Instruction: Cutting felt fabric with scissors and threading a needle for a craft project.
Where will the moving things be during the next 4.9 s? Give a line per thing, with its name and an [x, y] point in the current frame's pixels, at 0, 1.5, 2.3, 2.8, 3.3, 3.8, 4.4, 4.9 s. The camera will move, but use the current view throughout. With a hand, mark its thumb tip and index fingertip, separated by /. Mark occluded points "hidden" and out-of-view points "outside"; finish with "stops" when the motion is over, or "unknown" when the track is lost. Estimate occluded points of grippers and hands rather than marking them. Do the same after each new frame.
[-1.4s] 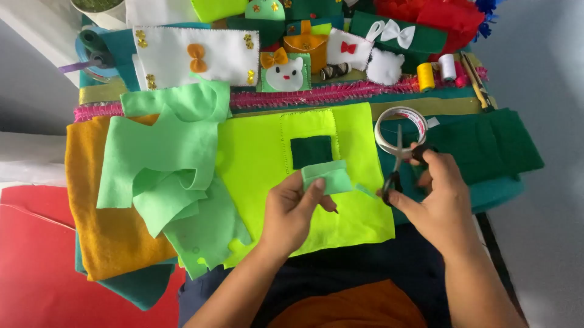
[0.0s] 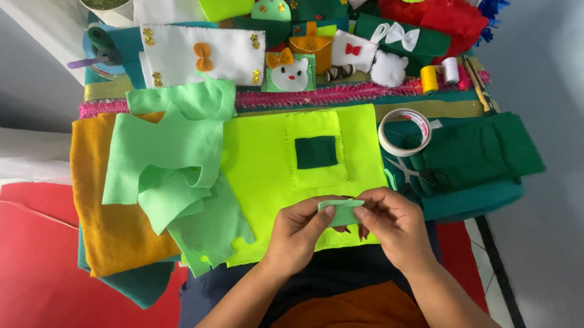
small folded mint-green felt piece: [340, 212] [318, 168] [318, 154] [319, 153] [317, 154] [316, 155] [313, 156] [319, 156]
left hand: [333, 209]/[347, 202] [302, 158]/[289, 150] [305, 150]/[298, 138] [309, 148]/[299, 125] [346, 193]/[325, 164] [343, 198]/[328, 168] [343, 189]/[341, 154] [339, 188]/[313, 146]
right hand: [356, 214]/[354, 207] [327, 164]/[329, 160] [325, 148]/[326, 142] [338, 145]/[334, 142] [340, 149]/[321, 145] [332, 151]/[321, 148] [332, 154]/[321, 146] [340, 156]/[333, 155]

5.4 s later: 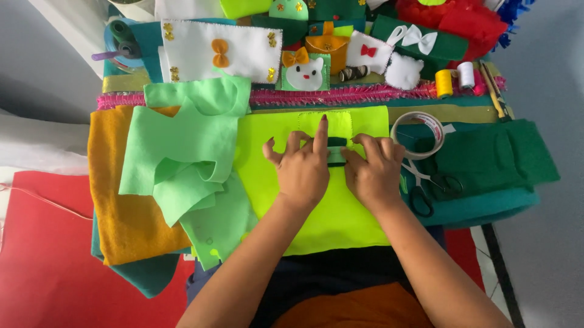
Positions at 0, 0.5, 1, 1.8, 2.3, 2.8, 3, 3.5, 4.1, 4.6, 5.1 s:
black-handled scissors: [419, 178] [419, 178] [427, 188] [414, 165] [419, 171] [401, 192] [399, 198] [406, 194] [390, 230] [396, 230] [426, 227]
small folded mint-green felt piece: [334, 155] [337, 157] [335, 156] [368, 191] [368, 187] [353, 216] [354, 218] [356, 200] [369, 204] [375, 199] [412, 190]
left hand: [318, 148]/[322, 120] [313, 158]/[345, 126] [315, 149]/[340, 134] [364, 204]/[360, 168] [354, 193]/[364, 190] [345, 221]/[345, 181] [350, 221]/[345, 181] [351, 199]/[352, 210] [370, 200]/[364, 213] [388, 195]/[383, 207] [421, 190]/[418, 197]
right hand: [352, 154]/[345, 155] [424, 189]/[438, 178] [431, 205]/[446, 194] [374, 186]/[402, 166] [376, 190]/[402, 171] [369, 213]/[379, 196] [362, 217]/[381, 196] [373, 211]/[390, 193] [391, 259]/[363, 257] [389, 256]/[377, 256] [417, 251]/[403, 244]

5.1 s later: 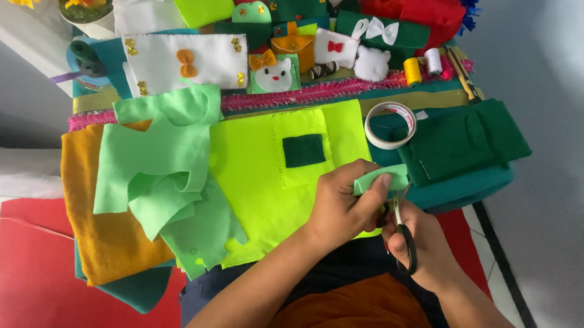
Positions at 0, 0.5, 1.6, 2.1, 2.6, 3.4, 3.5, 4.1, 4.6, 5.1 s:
black-handled scissors: [397, 214] [395, 208] [400, 207] [407, 209] [410, 203] [420, 195] [422, 197] [429, 198] stops
small folded mint-green felt piece: [381, 179] [376, 179] [383, 178] [390, 182] [395, 177] [405, 169] [406, 170] [413, 173] [417, 168] [417, 168]
left hand: [388, 178]/[388, 186] [384, 176]/[382, 186] [393, 176]/[390, 185] [403, 181]/[400, 193] [404, 175]/[400, 186] [418, 166]/[414, 175] [416, 167]/[413, 176] [423, 168]/[419, 179] [427, 163]/[426, 174] [425, 163]/[423, 174]
right hand: [393, 239]/[384, 233] [393, 235]/[369, 217] [393, 234]/[384, 233] [404, 233]/[391, 229] [405, 229]/[392, 232] [403, 221]/[405, 221] [416, 221]/[402, 219] [423, 222]/[412, 223] [422, 216]/[413, 220] [420, 215]/[411, 223]

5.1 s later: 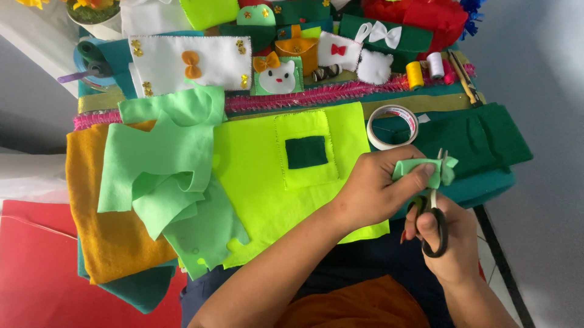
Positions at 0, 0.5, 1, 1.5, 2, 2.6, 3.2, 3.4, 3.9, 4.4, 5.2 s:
black-handled scissors: [433, 198] [439, 203] [438, 199] [458, 180] [432, 138] stops
small folded mint-green felt piece: [420, 171] [421, 178] [420, 174] [383, 147] [310, 186] [307, 189] [314, 196] [318, 198] [319, 197] [315, 194] [319, 190]
thin mint-green felt scrap: hidden hidden hidden [381, 178] [381, 178] [447, 106] [423, 89] stops
curled mint-green felt scrap: hidden hidden hidden [395, 168] [395, 168] [457, 107] [440, 103] stops
left hand: [428, 167]/[426, 178] [429, 177]/[428, 186] [433, 171]/[430, 184] [393, 150]/[393, 156] [307, 182]/[316, 200] [303, 186]/[311, 201] [306, 189]/[318, 206] [304, 192]/[319, 207] [304, 196]/[317, 207] [304, 190]/[314, 201] [313, 189]/[317, 196]
right hand: [423, 218]/[414, 226] [434, 224]/[414, 224] [428, 219]/[417, 224] [427, 195]/[440, 171] [444, 146]/[451, 147] [445, 118]/[460, 113] [328, 194]/[325, 185] [334, 193]/[324, 189] [332, 190]/[325, 195] [343, 192]/[330, 204] [324, 196]/[330, 199]

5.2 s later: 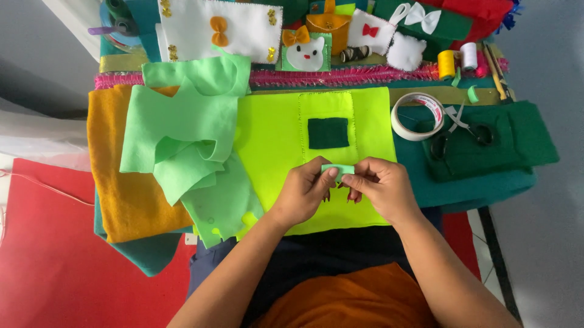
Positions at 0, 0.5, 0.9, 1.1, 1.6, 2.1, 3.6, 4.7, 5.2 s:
small folded mint-green felt piece: [338, 172] [340, 150] [328, 136] stops
left hand: [332, 171]/[335, 178] [328, 165]/[328, 179] [338, 182]/[330, 186] [319, 157]/[310, 154] [318, 139]/[323, 115] [317, 145]/[305, 108] [321, 145]/[305, 103] [315, 143]/[295, 103] [317, 144]/[301, 101]
right hand: [342, 178]/[348, 182] [351, 145]/[350, 150] [336, 131]/[338, 135] [337, 133]/[338, 138] [335, 136]/[344, 138] [339, 139]/[338, 131] [338, 143]/[344, 124] [355, 129]/[349, 120] [343, 138]/[342, 128]

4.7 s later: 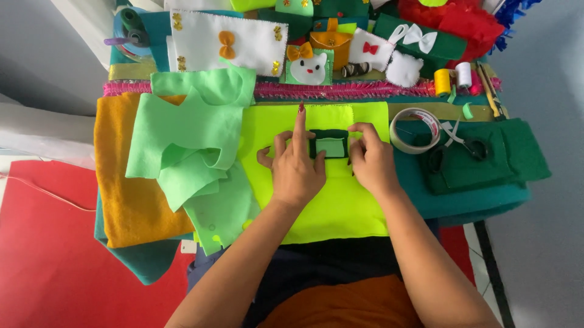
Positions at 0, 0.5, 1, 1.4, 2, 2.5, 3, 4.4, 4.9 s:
small folded mint-green felt piece: [329, 148] [330, 148] [331, 149] [336, 154] [339, 164] stops
left hand: [317, 152]/[299, 114] [319, 154]/[304, 112] [322, 151]/[307, 112] [326, 154]/[311, 123] [322, 162]/[330, 160] [328, 165]/[319, 152] stops
right hand: [356, 140]/[350, 131] [344, 149]/[344, 138] [342, 149]/[343, 145] [346, 153]/[347, 150] [351, 160]/[348, 156] [351, 161]/[344, 160] [344, 167]/[343, 156] [365, 161]/[357, 165] [341, 161]/[341, 163]

